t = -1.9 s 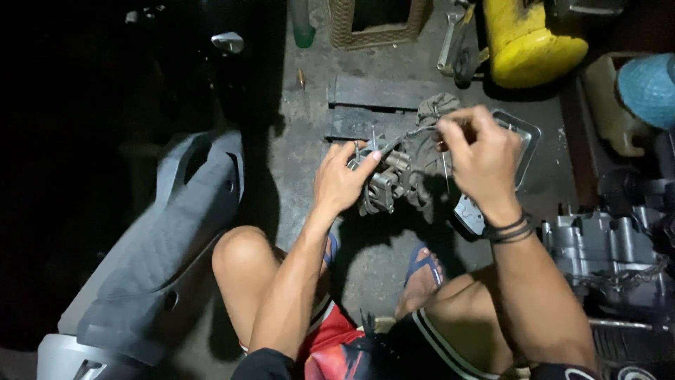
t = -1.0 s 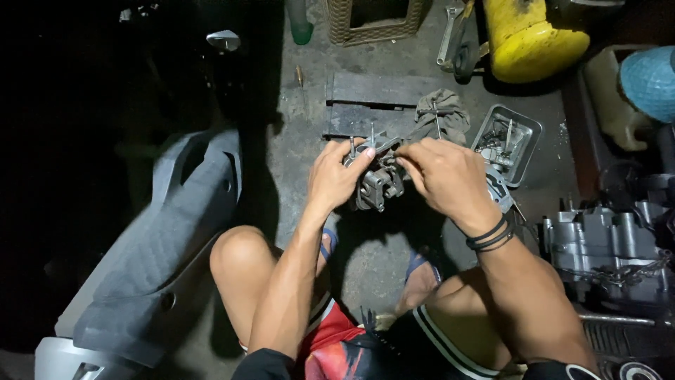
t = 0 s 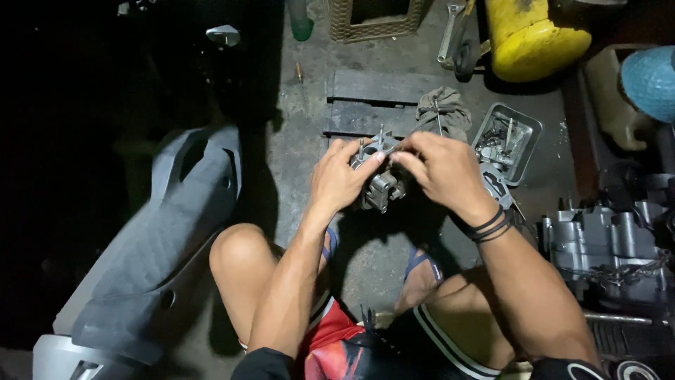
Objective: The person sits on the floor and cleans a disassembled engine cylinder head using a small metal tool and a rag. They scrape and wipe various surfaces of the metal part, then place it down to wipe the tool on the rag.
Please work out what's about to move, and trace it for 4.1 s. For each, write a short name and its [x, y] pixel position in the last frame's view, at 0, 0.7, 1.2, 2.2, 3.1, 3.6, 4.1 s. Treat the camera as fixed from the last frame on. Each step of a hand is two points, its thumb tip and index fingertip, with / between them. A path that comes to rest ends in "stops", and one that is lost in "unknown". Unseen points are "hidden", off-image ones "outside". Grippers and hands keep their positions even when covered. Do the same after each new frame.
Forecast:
small twisted metal tool: [390, 154] hidden hidden hidden [396, 142] [418, 135] [420, 135]
right hand: [398, 158]/[401, 150] [395, 147]/[415, 151] [394, 146]/[411, 152] [396, 138]/[414, 145] [392, 142]/[411, 150] [409, 134]/[422, 140] [407, 139]/[421, 140]

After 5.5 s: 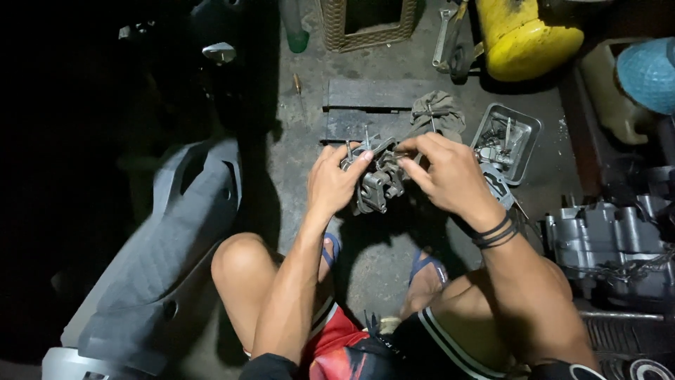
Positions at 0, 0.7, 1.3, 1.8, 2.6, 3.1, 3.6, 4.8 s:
small twisted metal tool: [401, 154] [401, 133] [395, 145] [395, 143] [387, 152] [382, 159] [386, 150] [392, 145]
right hand: [403, 162]/[401, 151] [392, 135]/[400, 147] [390, 153]/[394, 145] [396, 151]/[396, 148] [390, 171]/[399, 168] [391, 164]/[392, 158] [387, 157]/[393, 144] [390, 150]/[395, 144]

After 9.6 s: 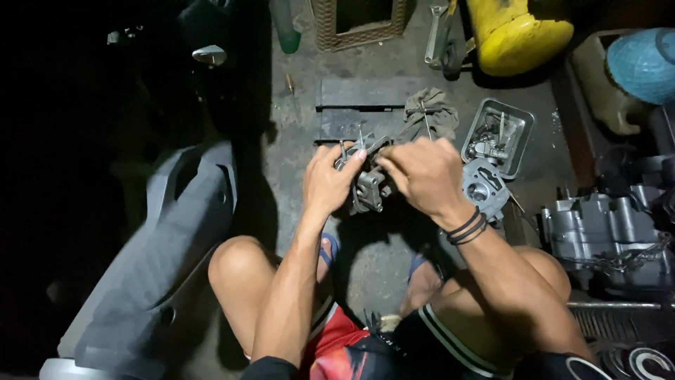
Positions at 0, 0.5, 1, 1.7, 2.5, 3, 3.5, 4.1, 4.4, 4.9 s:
right hand: [379, 158]/[384, 155] [382, 159]/[385, 154] [383, 156]/[392, 152] [387, 153]/[392, 150] [388, 145]/[394, 147] [386, 159]/[393, 159] stops

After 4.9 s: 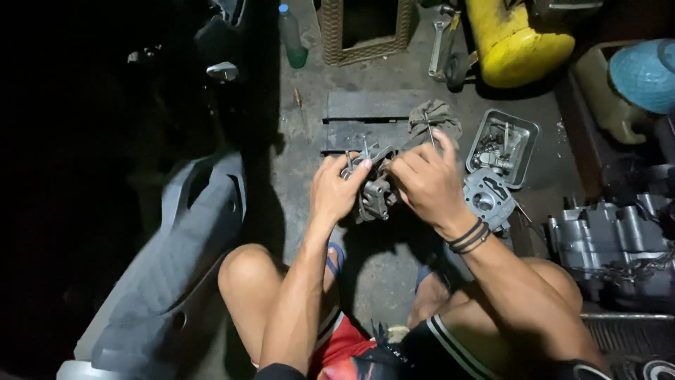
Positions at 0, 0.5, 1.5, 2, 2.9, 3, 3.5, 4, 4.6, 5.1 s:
gray metal cylinder head: [371, 185] [372, 184] [372, 183] [373, 184] [368, 179] [369, 177] [370, 182] [367, 177] [378, 167] [368, 180]
small twisted metal tool: hidden hidden hidden [395, 166] [459, 111] [463, 110] [464, 106] [467, 103] [473, 102] [468, 131]
left hand: [369, 165]/[358, 158] [370, 165]/[359, 157] [370, 163]/[361, 157] [368, 164]/[359, 158] [346, 153]/[347, 159] [344, 151]/[345, 159] [361, 162]/[352, 158] [344, 155]/[341, 162] [338, 150]/[348, 160] [366, 165]/[352, 155]
right hand: [393, 163]/[394, 166] [397, 164]/[397, 169] [388, 164]/[393, 168] [398, 167]/[404, 165] [479, 124]/[488, 119] [482, 125]/[492, 122] [478, 128]/[491, 123] [480, 131]/[487, 119] [488, 129]/[493, 117] [483, 133]/[485, 123]

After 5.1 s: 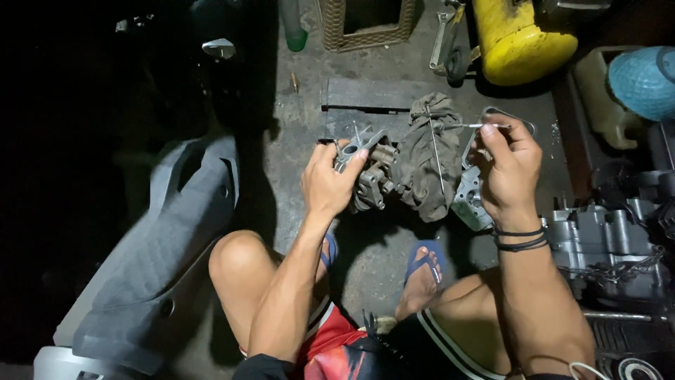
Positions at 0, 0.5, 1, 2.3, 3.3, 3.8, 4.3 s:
small twisted metal tool: [469, 126] [403, 155] [394, 159] [402, 143] [397, 149] stops
right hand: [485, 128]/[487, 119] [412, 158]/[415, 150] [406, 164]/[411, 159] [390, 151]/[400, 158] [389, 160]/[389, 146] [391, 156]/[391, 143] [390, 152]/[390, 143]

